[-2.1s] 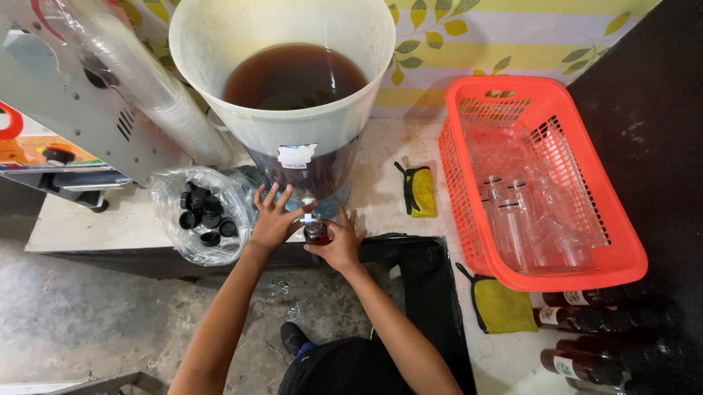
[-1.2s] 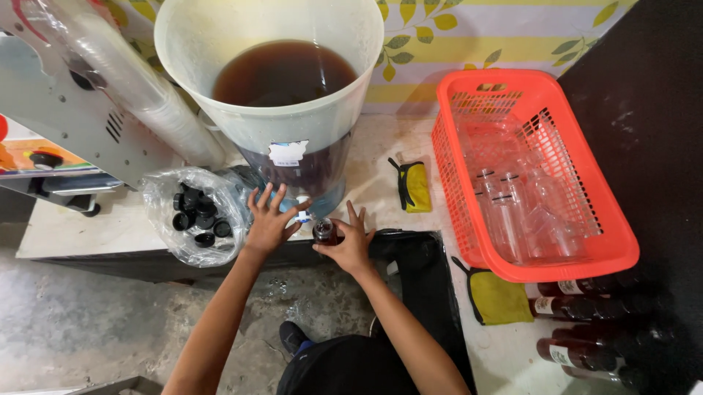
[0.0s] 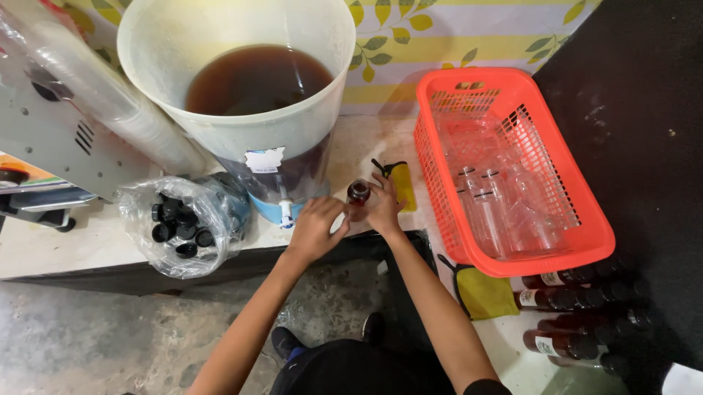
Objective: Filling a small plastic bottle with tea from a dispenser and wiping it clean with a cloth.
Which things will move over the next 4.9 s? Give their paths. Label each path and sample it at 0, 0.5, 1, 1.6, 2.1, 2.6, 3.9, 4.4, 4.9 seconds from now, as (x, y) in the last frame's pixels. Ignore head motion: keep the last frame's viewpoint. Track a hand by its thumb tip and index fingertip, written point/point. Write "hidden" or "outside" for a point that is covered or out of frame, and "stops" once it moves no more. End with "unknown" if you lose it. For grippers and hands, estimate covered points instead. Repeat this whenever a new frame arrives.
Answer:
black bottle cap: hidden hidden hidden hidden hidden hidden (175, 244) (203, 250) (294, 240)
left hand: (350, 220)/(348, 215) (367, 209)/(360, 184) (364, 209)/(359, 183) (332, 267)/(328, 241) (198, 250)/(197, 245) (203, 239)/(185, 219) (183, 241)/(176, 236) (223, 247)/(209, 236) (311, 252)/(298, 227)

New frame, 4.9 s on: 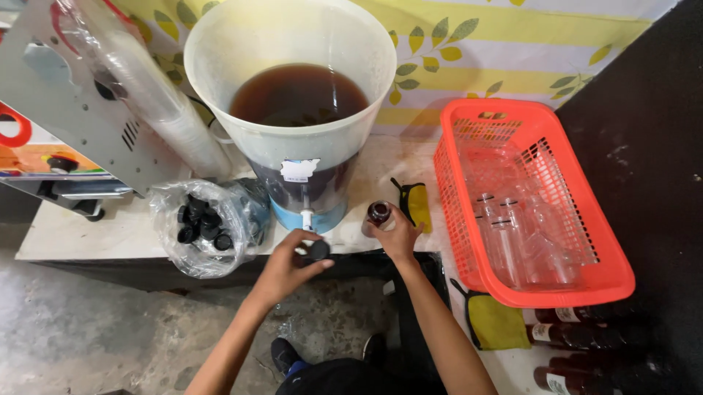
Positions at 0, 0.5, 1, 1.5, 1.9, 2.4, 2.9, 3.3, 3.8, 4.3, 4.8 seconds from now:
black bottle cap: (317, 250) (387, 207) stops
left hand: (333, 263)/(322, 238) (390, 220)/(390, 196) (384, 218)/(388, 196) (384, 219)/(391, 199) (384, 220)/(391, 197) (388, 224)/(381, 197) (387, 225)/(381, 200) stops
right hand: (368, 225)/(383, 205) (383, 220)/(387, 208) (374, 221)/(387, 204) (375, 222)/(387, 206) (384, 231)/(391, 193) (384, 212)/(384, 192) (384, 213)/(380, 194) (378, 214)/(386, 196) (382, 218)/(379, 198) (374, 210)/(390, 200) (380, 217)/(380, 197)

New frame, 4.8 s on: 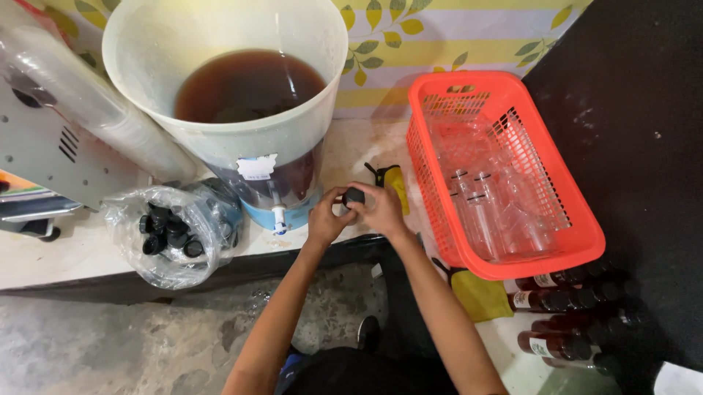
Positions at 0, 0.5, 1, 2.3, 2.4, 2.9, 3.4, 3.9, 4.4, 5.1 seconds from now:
folded yellow cloth with black trim: (394, 185) (394, 185) (394, 185) (394, 185) (394, 185) (385, 209) (373, 214) (378, 224) (377, 220) (376, 217)
right hand: (351, 204)/(349, 184) (352, 201)/(346, 181) (345, 198)/(350, 180) (390, 225)/(390, 197) (389, 224)/(386, 201) (395, 210)/(390, 200) (379, 194)/(383, 196) (378, 219)/(383, 209) (380, 230)/(382, 195) (374, 224)/(382, 199)

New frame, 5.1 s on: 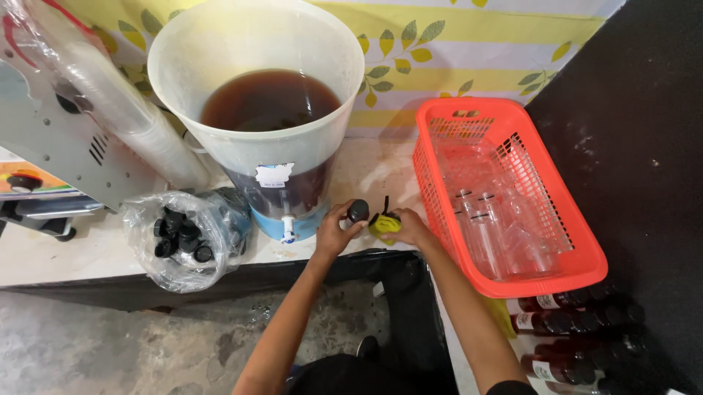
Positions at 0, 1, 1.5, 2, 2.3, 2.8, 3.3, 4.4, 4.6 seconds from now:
small clear plastic bottle of tea: (350, 219) (353, 221) (359, 234) (357, 217) (363, 197) (375, 208) (376, 207) (360, 195) (369, 194)
black bottle cap: (358, 210) (360, 208) (356, 203) (363, 175) (363, 150) (380, 160) (383, 158) (363, 145) (375, 143)
folded yellow cloth with black trim: (386, 226) (389, 214) (406, 191) (394, 189) (396, 201) (411, 179) (416, 179) (390, 252) (391, 240)
left hand: (367, 223)/(355, 199) (363, 232)/(353, 208) (369, 239)/(363, 221) (358, 215)/(356, 200) (361, 196)/(361, 184) (377, 204)/(376, 192) (377, 203)/(376, 190) (359, 189)/(365, 180) (364, 186)/(379, 184)
right hand: (379, 239)/(389, 215) (387, 225)/(393, 210) (408, 201)/(408, 180) (398, 198)/(397, 172) (401, 214)/(395, 197) (416, 193)/(415, 170) (422, 194)/(422, 169) (401, 263)/(389, 242) (404, 248)/(392, 226)

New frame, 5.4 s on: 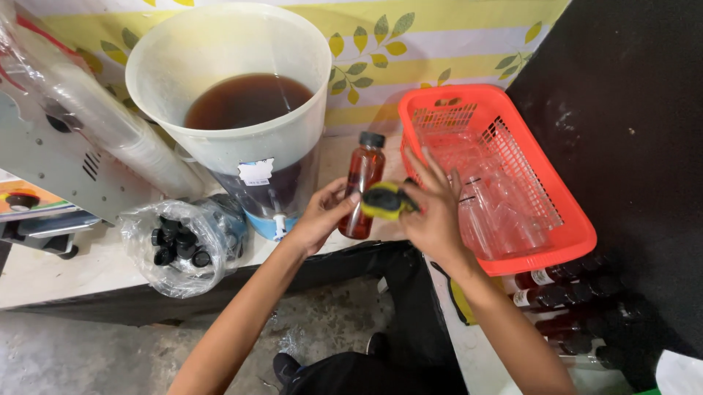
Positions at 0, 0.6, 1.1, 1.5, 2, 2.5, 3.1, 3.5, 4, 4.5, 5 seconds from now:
small clear plastic bottle of tea: (362, 188) (362, 195) (356, 182) (353, 178) (350, 180) (350, 183) (349, 188) (356, 190) (362, 191) (369, 201) (364, 195)
black bottle cap: (371, 139) (370, 146) (360, 133) (355, 128) (349, 132) (351, 136) (352, 142) (358, 142) (360, 141) (374, 152) (368, 149)
folded yellow cloth with black trim: (386, 200) (393, 180) (379, 218) (377, 213) (373, 203) (374, 221) (370, 234) (383, 189) (394, 182) (397, 170) (388, 187)
left hand: (363, 195)/(363, 178) (361, 205)/(358, 183) (356, 191)/(352, 171) (354, 184)/(351, 168) (352, 186)/(347, 168) (350, 189)/(346, 170) (350, 194)/(345, 174) (348, 190)/(359, 182) (362, 195)/(366, 183) (372, 208)/(368, 189) (366, 200)/(363, 184)
right hand: (404, 214)/(390, 188) (395, 196)/(391, 172) (396, 230)/(390, 210) (389, 235)/(381, 210) (387, 220)/(377, 198) (389, 237)/(376, 215) (384, 244)/(365, 223) (399, 206)/(390, 185) (408, 195)/(400, 172) (408, 182)/(407, 166) (404, 198)/(403, 176)

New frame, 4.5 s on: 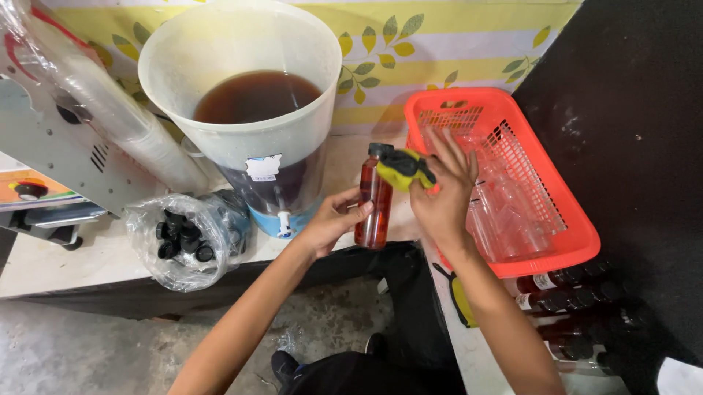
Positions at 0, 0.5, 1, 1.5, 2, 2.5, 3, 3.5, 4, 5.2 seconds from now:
small clear plastic bottle of tea: (375, 200) (369, 193) (357, 189) (356, 191) (358, 195) (357, 194) (354, 193) (358, 192) (362, 191) (360, 179)
black bottle cap: (380, 150) (374, 147) (359, 141) (358, 143) (362, 146) (361, 145) (356, 145) (361, 145) (365, 144) (363, 129)
folded yellow cloth with black trim: (403, 169) (394, 186) (382, 225) (381, 230) (381, 228) (381, 224) (376, 228) (383, 220) (388, 200) (381, 220)
left hand: (377, 206)/(373, 188) (371, 198)/(369, 183) (360, 191)/(358, 178) (357, 195)/(357, 179) (359, 194)/(361, 180) (359, 194)/(359, 180) (355, 194)/(355, 177) (356, 194)/(357, 179) (361, 193)/(361, 175) (361, 188)/(366, 176)
right hand: (414, 181)/(413, 165) (409, 197)/(408, 175) (394, 234)/(385, 212) (397, 242)/(382, 220) (396, 241)/(382, 218) (394, 240)/(379, 212) (391, 242)/(374, 217) (401, 235)/(386, 209) (403, 216)/(395, 192) (396, 229)/(379, 209)

